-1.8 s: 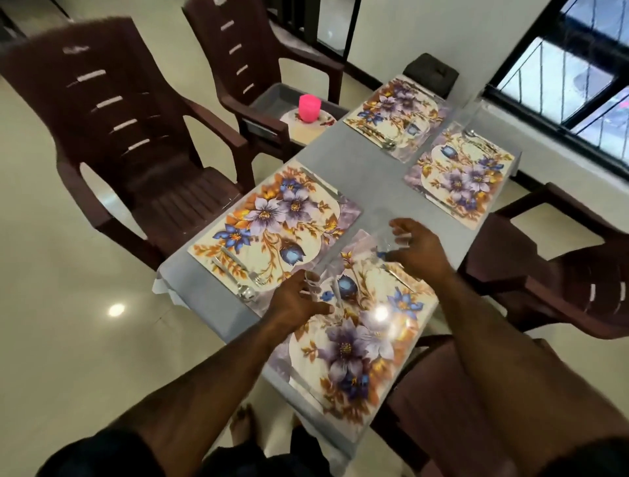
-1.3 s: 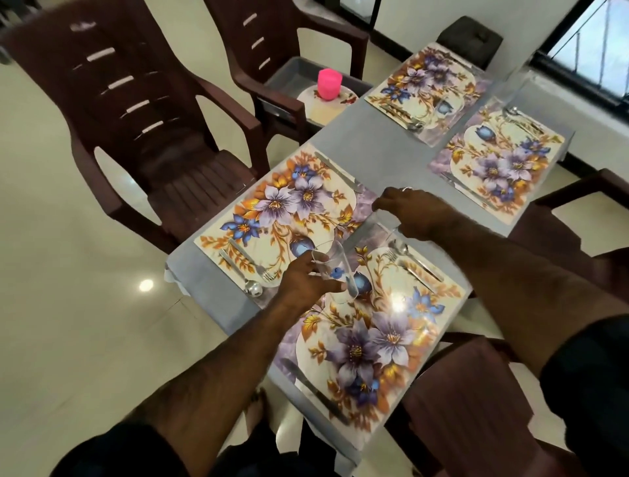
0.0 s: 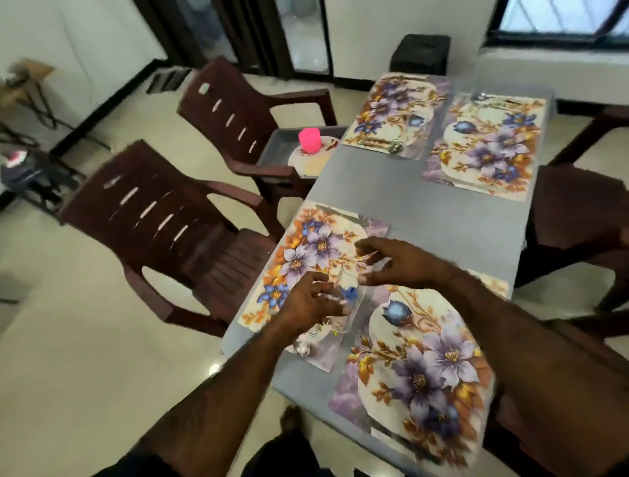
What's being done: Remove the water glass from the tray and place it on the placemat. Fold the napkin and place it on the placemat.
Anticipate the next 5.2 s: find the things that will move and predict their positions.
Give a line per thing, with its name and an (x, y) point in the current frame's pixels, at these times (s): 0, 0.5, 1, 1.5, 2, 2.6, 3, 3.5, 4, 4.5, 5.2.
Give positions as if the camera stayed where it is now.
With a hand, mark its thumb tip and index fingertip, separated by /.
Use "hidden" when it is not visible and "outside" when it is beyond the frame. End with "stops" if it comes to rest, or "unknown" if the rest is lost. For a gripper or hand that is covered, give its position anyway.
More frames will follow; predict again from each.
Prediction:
clear drinking glass: (346, 283) (320, 289) (309, 339) (300, 343) (300, 343) hidden hidden hidden hidden hidden hidden
left hand: (347, 312)/(329, 284) (298, 287)/(310, 269) (287, 296)/(310, 294) (282, 295)/(306, 284) (161, 320)/(180, 293) (24, 362)/(31, 339) outside/(5, 293) outside/(1, 220) (38, 163)/(46, 154) (102, 106)/(110, 100) (184, 40)/(197, 41)
right hand: (360, 282)/(356, 249) (315, 299)/(343, 285) (291, 337)/(327, 329) (279, 340)/(328, 322) (197, 332)/(223, 303) (68, 348)/(89, 319) (23, 307)/(44, 283) (30, 234)/(43, 219) (62, 160)/(80, 150) (118, 115)/(140, 112) (191, 50)/(211, 51)

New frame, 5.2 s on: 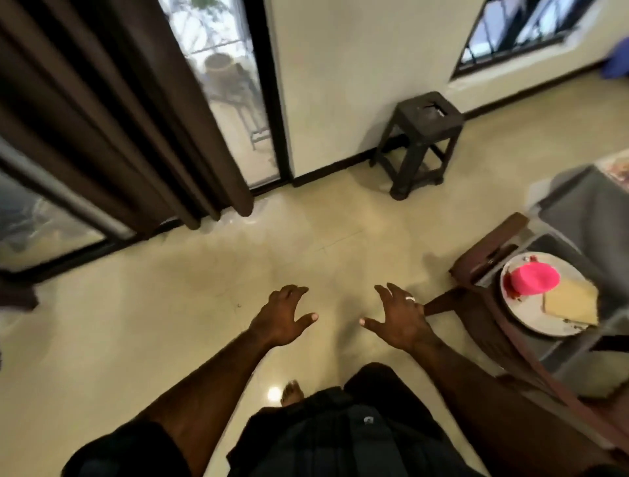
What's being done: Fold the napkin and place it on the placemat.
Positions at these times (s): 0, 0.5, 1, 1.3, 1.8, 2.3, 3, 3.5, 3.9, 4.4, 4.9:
beige paper napkin: (571, 300) (571, 300) (571, 300) (571, 300) (571, 300) (571, 300) (582, 303) (589, 299) (590, 304) outside outside
left hand: (317, 313)/(304, 289) (382, 194)/(375, 179) (457, 137)/(458, 130) (511, 152)/(520, 153) (575, 217)/(582, 222) (580, 285)/(594, 292) (590, 285)/(593, 289) (593, 281)/(609, 288) (607, 284)/(620, 293) outside outside
right hand: (360, 320)/(378, 287) (405, 210)/(423, 198) (486, 166)/(506, 178) (523, 186)/(541, 209) (573, 256)/(574, 270) (566, 298)/(566, 313) (568, 299)/(580, 321) (577, 306)/(592, 310) (587, 313)/(589, 316) outside outside

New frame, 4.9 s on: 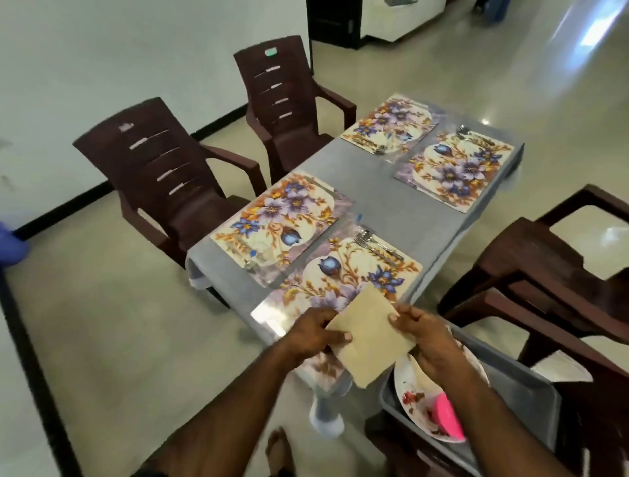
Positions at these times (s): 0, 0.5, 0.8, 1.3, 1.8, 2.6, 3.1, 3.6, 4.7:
beige paper napkin: (370, 334) (298, 322) (316, 314) (342, 280) (352, 295) (350, 301) (344, 303) (341, 300) (341, 299)
left hand: (351, 335)/(349, 324) (278, 300)/(283, 294) (297, 309)/(303, 298) (326, 279)/(328, 270) (338, 284)/(334, 284) (329, 289)/(331, 299) (323, 283)/(324, 282) (324, 307)/(327, 284) (324, 307)/(328, 280)
right hand: (387, 319)/(387, 310) (312, 312)/(314, 302) (335, 302)/(342, 290) (352, 288)/(353, 280) (368, 293)/(370, 290) (363, 288)/(368, 292) (360, 308)/(365, 300) (362, 321)/(364, 307) (356, 309)/(365, 287)

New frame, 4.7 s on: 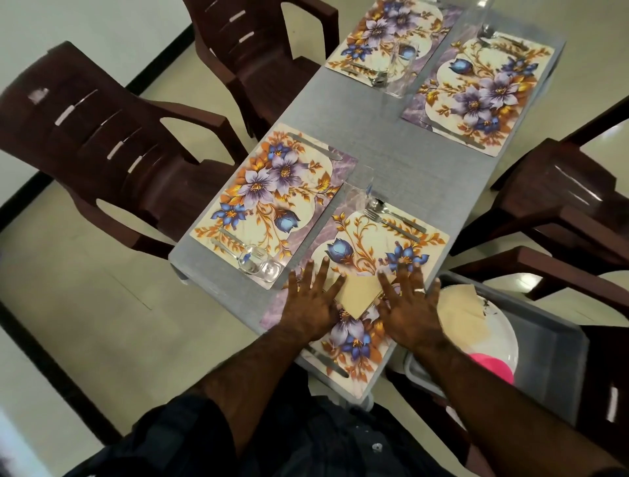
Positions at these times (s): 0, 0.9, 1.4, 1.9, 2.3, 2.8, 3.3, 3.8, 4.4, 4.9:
beige paper napkin: (359, 293) (356, 291) (353, 294) (356, 284) (359, 267) (352, 265) (355, 266) (359, 267) (351, 269) (353, 277)
left hand: (342, 307)/(341, 273) (341, 310)/(329, 276) (327, 291)/(326, 271) (328, 277)/(328, 272) (325, 298)/(331, 269) (345, 307)/(340, 277) (335, 310)/(323, 275) (339, 295)/(330, 264) (334, 294)/(324, 263) (358, 326)/(335, 287)
right hand: (379, 304)/(385, 274) (383, 300)/(389, 271) (374, 293)/(380, 273) (381, 281)/(378, 275) (401, 301)/(395, 275) (357, 308)/(360, 277) (384, 307)/(392, 275) (364, 307)/(371, 290) (364, 271)/(369, 239) (373, 293)/(374, 275)

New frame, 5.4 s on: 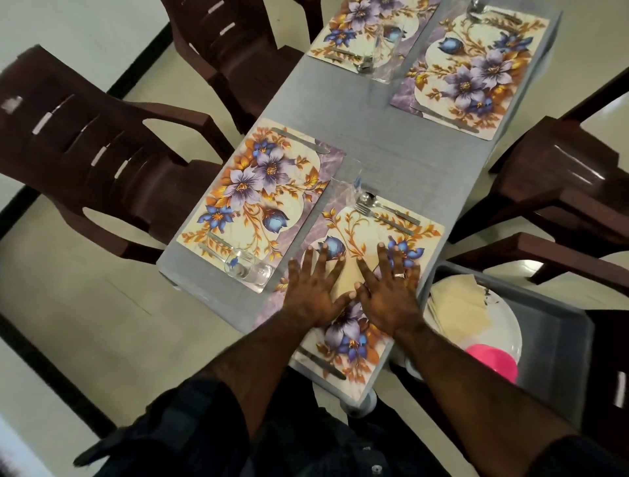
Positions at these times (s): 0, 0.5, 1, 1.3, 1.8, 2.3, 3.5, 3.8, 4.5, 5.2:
beige paper napkin: (349, 276) (353, 273) (357, 276) (343, 261) (347, 281) (346, 270) (400, 180) (401, 184) stops
left hand: (349, 293)/(339, 257) (355, 306)/(334, 274) (346, 295)/(347, 295) (315, 236)/(331, 252) (354, 266)/(351, 259) (343, 244)/(346, 244) (384, 167)/(390, 158) (380, 169)/(389, 162) (391, 190)/(400, 175) (357, 352)/(358, 338)
right hand: (360, 286)/(364, 258) (385, 294)/(391, 265) (370, 292)/(359, 266) (357, 274)/(357, 269) (372, 254)/(368, 257) (374, 246)/(376, 242) (417, 194)/(422, 192) (417, 197)/(424, 196) (416, 217)/(421, 211) (441, 366)/(445, 356)

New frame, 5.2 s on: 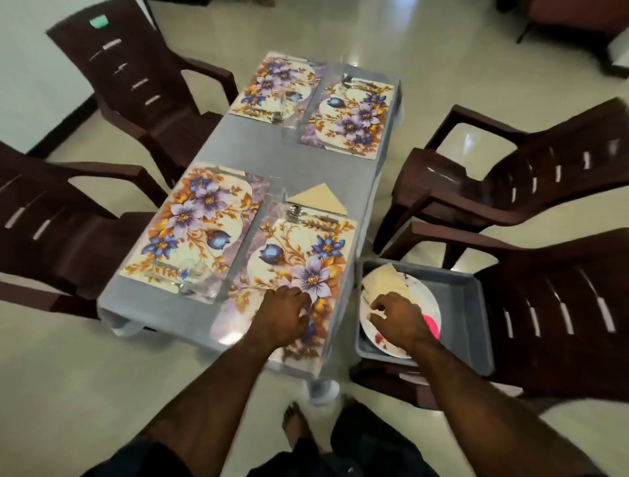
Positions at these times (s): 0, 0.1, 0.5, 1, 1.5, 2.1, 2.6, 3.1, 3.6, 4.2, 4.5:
beige paper napkin: (385, 282) (385, 282) (385, 282) (394, 281) (389, 281) (404, 282) (415, 266) (296, 281) (91, 322) (134, 227) (163, 215)
left hand: (304, 320)/(303, 312) (326, 325)/(327, 314) (409, 329)/(399, 320) (391, 299)/(383, 292) (378, 276)/(374, 268) (398, 280)/(393, 274) (405, 257)/(401, 257) (281, 290)/(274, 278) (43, 323)/(38, 321) (103, 233)/(102, 228) (143, 209)/(141, 202)
right hand: (370, 316)/(373, 310) (391, 325)/(394, 318) (444, 336)/(446, 331) (410, 294)/(411, 291) (392, 284)/(394, 278) (412, 279)/(410, 278) (429, 262)/(429, 259) (319, 264)/(315, 249) (122, 310)/(126, 296) (164, 222)/(167, 214) (187, 221)/(195, 215)

